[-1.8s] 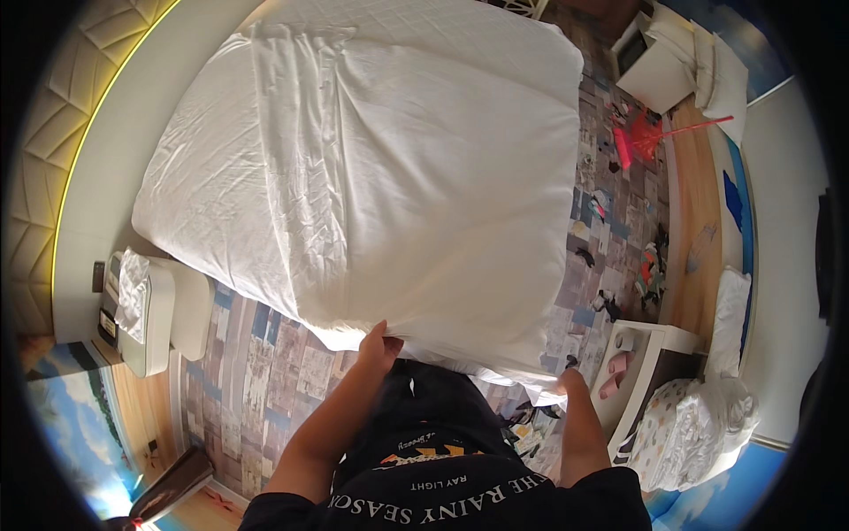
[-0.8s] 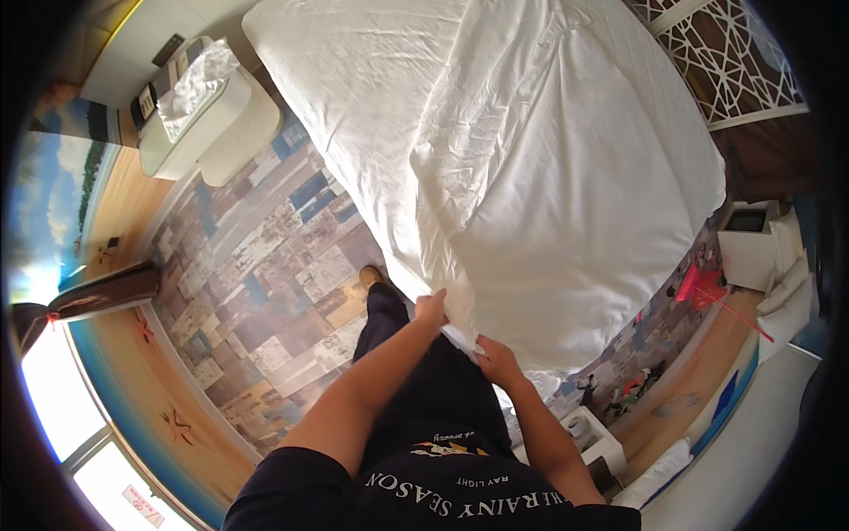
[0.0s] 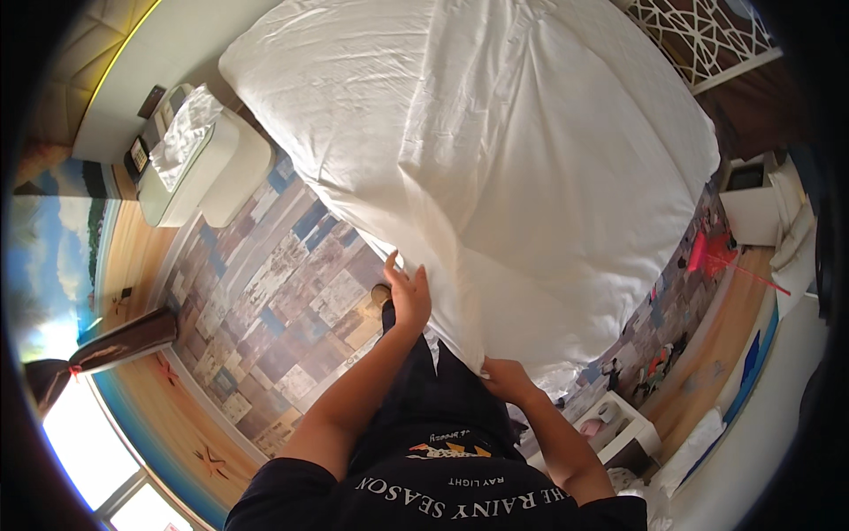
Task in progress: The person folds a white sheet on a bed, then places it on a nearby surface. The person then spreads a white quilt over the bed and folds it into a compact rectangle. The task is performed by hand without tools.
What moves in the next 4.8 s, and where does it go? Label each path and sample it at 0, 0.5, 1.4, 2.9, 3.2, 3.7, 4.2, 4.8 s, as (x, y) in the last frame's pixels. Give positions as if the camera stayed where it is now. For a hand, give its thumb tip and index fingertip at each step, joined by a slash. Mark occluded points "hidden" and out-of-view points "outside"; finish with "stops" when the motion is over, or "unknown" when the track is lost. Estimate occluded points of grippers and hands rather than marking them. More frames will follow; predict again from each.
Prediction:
white bed sheet: (484, 166) (490, 166) (450, 143) (405, 86) (414, 96) (434, 99) (437, 107) (426, 107)
left hand: (418, 265)/(410, 256) (446, 306)/(436, 304) (423, 314)/(419, 312) (292, 190)/(307, 184) (318, 172)/(315, 172) (402, 205)/(387, 202) (391, 185)/(402, 197) (362, 167)/(361, 175)
right hand: (480, 376)/(476, 364) (473, 383)/(465, 363) (424, 251)/(432, 252) (375, 257)/(381, 258) (388, 256)/(389, 241) (383, 263)/(369, 236) (391, 268)/(380, 244) (397, 279)/(390, 269)

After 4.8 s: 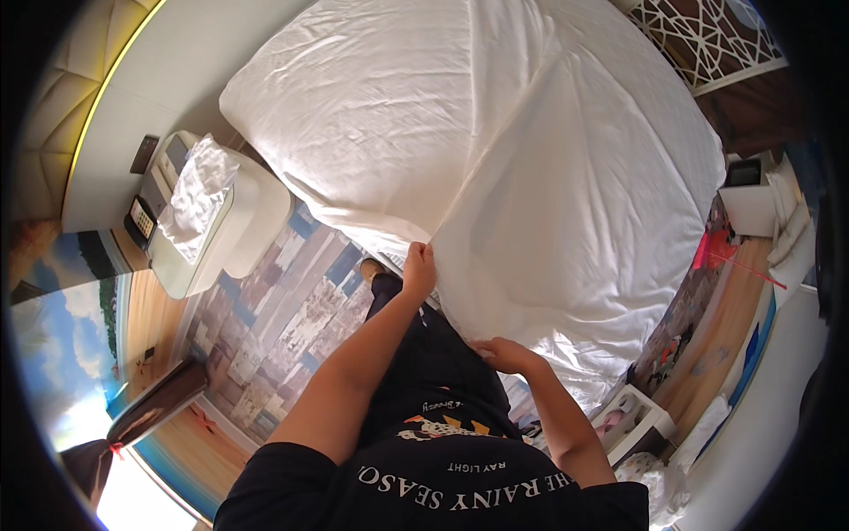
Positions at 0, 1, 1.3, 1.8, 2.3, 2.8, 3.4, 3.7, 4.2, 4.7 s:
white bed sheet: (491, 179) (430, 143) (411, 128) (405, 122) (384, 91) (423, 95) (435, 95) (430, 93) (418, 96) (419, 90)
left hand: (429, 246)/(426, 251) (421, 269)/(421, 264) (377, 247)/(377, 244) (334, 210)/(345, 204) (244, 185)/(257, 186) (321, 133)/(325, 124) (362, 167)/(356, 157) (343, 142)/(341, 152) (314, 132)/(324, 130) (312, 118)/(317, 127)
right hand: (482, 355)/(471, 344) (392, 240)/(398, 232) (387, 225)/(393, 225) (372, 247)/(377, 248) (358, 235)/(360, 227) (370, 228)/(361, 200) (374, 227)/(364, 209) (376, 224)/(369, 211) (387, 233)/(376, 224) (407, 242)/(399, 238)

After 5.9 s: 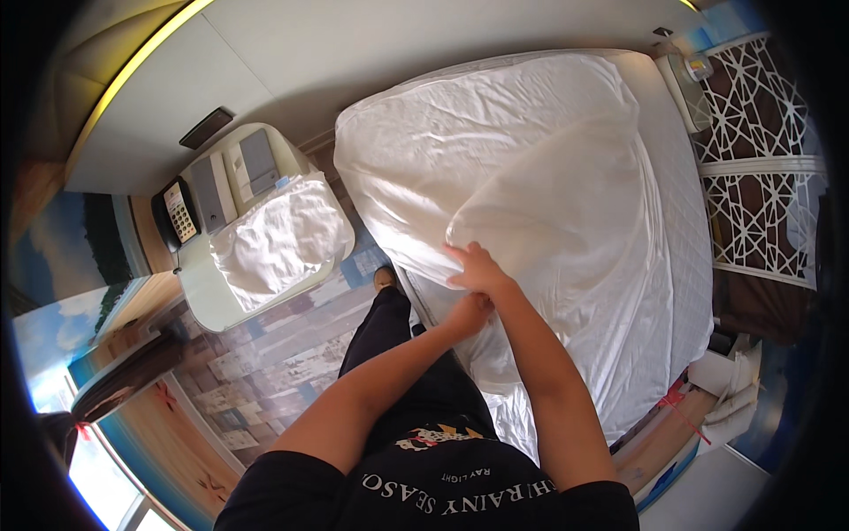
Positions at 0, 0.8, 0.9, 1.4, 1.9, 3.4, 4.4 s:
white bed sheet: (531, 232) (547, 227) (545, 225) (532, 200) (540, 198) (553, 173) (516, 147)
left hand: (493, 303)/(491, 307) (407, 223)/(425, 220) (384, 205)/(402, 201) (312, 123)/(313, 123) (369, 81)/(387, 93) (310, 111)/(326, 107) (326, 122)/(336, 131)
right hand: (452, 280)/(449, 245) (470, 289)/(456, 275) (472, 289)/(460, 276) (441, 286)/(440, 290) (412, 279)/(412, 280) (356, 76)/(355, 75) (329, 156)/(347, 112)

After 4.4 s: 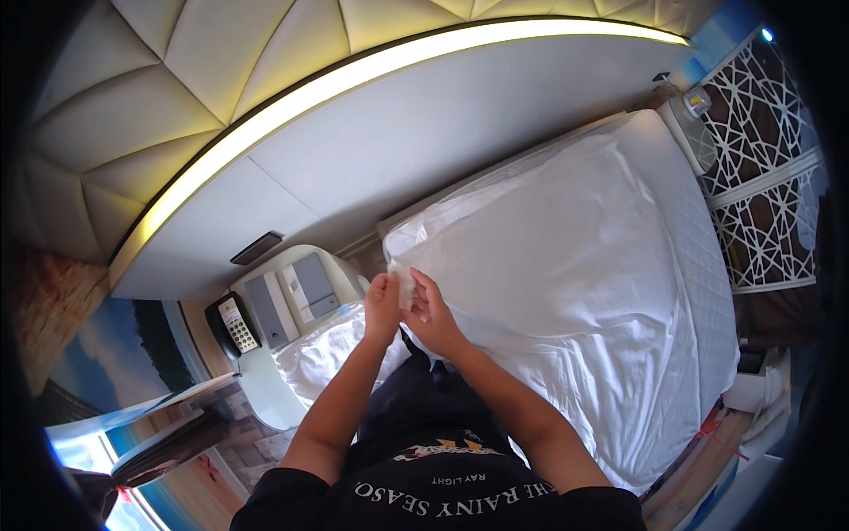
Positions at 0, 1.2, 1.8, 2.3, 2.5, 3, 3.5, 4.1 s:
white bed sheet: (557, 292) (533, 317) (528, 298) (537, 304) (535, 313) (544, 326) (571, 330) (551, 339)
left hand: (393, 275)/(401, 282) (330, 191)/(336, 192) (336, 179)/(341, 181) (323, 184)/(333, 184) (321, 174)/(333, 175) (313, 204)/(320, 209) (357, 221)/(366, 249) (315, 272)/(307, 272)
right hand: (402, 312)/(412, 270) (461, 382)/(464, 378) (431, 332)/(434, 330) (462, 366)/(429, 374) (484, 375)/(468, 363) (498, 412)/(492, 402) (525, 446)/(524, 434) (471, 466)/(470, 456)

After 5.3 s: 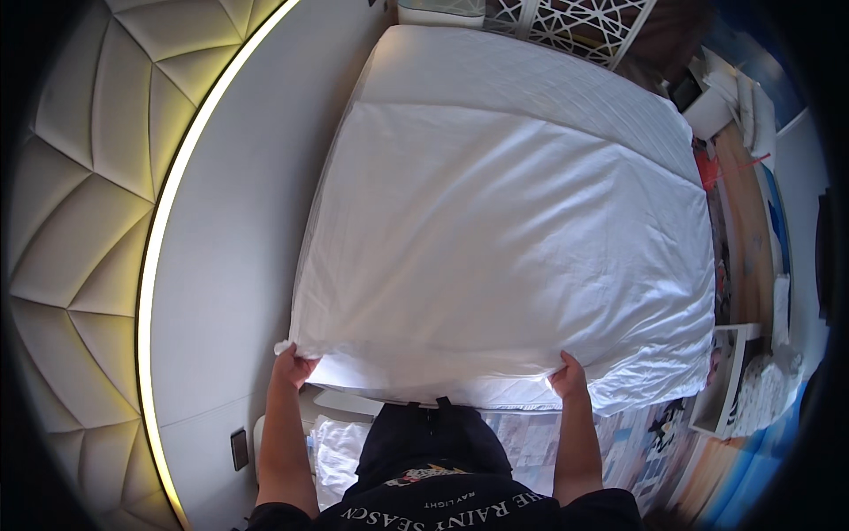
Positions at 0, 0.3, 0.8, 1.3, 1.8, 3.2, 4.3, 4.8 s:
white bed sheet: (497, 252) (494, 212) (468, 206) (472, 220) (463, 222) (420, 298) (403, 300) (395, 305)
left hand: (291, 343)/(306, 340) (289, 267)/(301, 261) (331, 151)/(327, 151) (338, 250)/(337, 256) (310, 280)/(307, 283) (337, 344)/(333, 330) (337, 305)/(317, 298) (330, 362)/(326, 370)
right hand: (564, 352)/(557, 345) (573, 255)/(568, 251) (543, 133)/(534, 133) (503, 295)/(493, 302) (522, 300)/(519, 298) (364, 247)/(364, 241) (332, 173)/(337, 178) (318, 186)/(325, 191)

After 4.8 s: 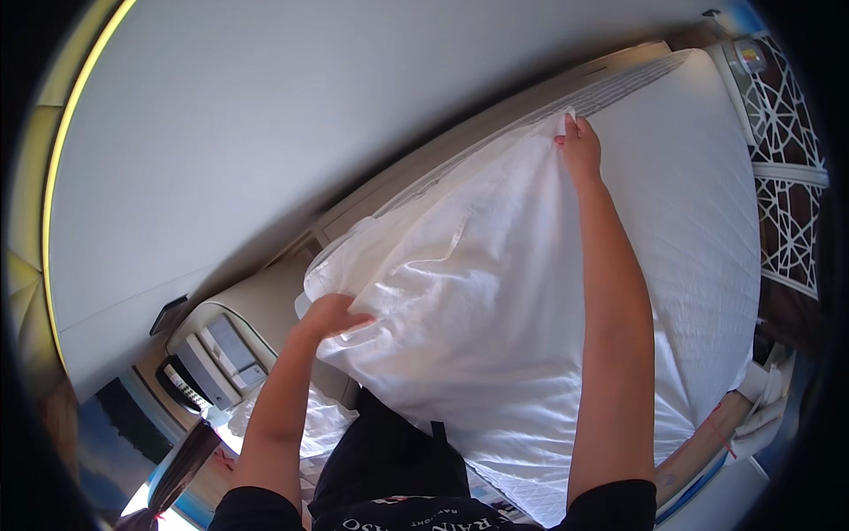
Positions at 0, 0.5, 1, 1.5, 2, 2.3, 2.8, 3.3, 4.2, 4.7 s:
white bed sheet: (497, 325) (482, 323) (486, 315) (516, 313) (495, 300) (495, 300) (495, 300) (582, 407) (550, 411) (560, 432)
left hand: (368, 317)/(352, 313) (337, 340)/(321, 331) (325, 295)/(313, 284) (330, 287)/(320, 288) (448, 373)/(460, 349) (444, 371)/(454, 339) (489, 426)/(504, 408) (481, 434)/(479, 431) (435, 455)/(426, 460) (564, 435)/(560, 436)
right hand: (566, 117)/(562, 128) (558, 114)/(559, 128) (470, 212)/(466, 196) (410, 218)/(410, 209) (463, 365)/(483, 346) (523, 403)/(548, 401) (524, 431)/(542, 423) (556, 475)/(552, 471) (502, 501)/(493, 505) (532, 498)/(528, 492)

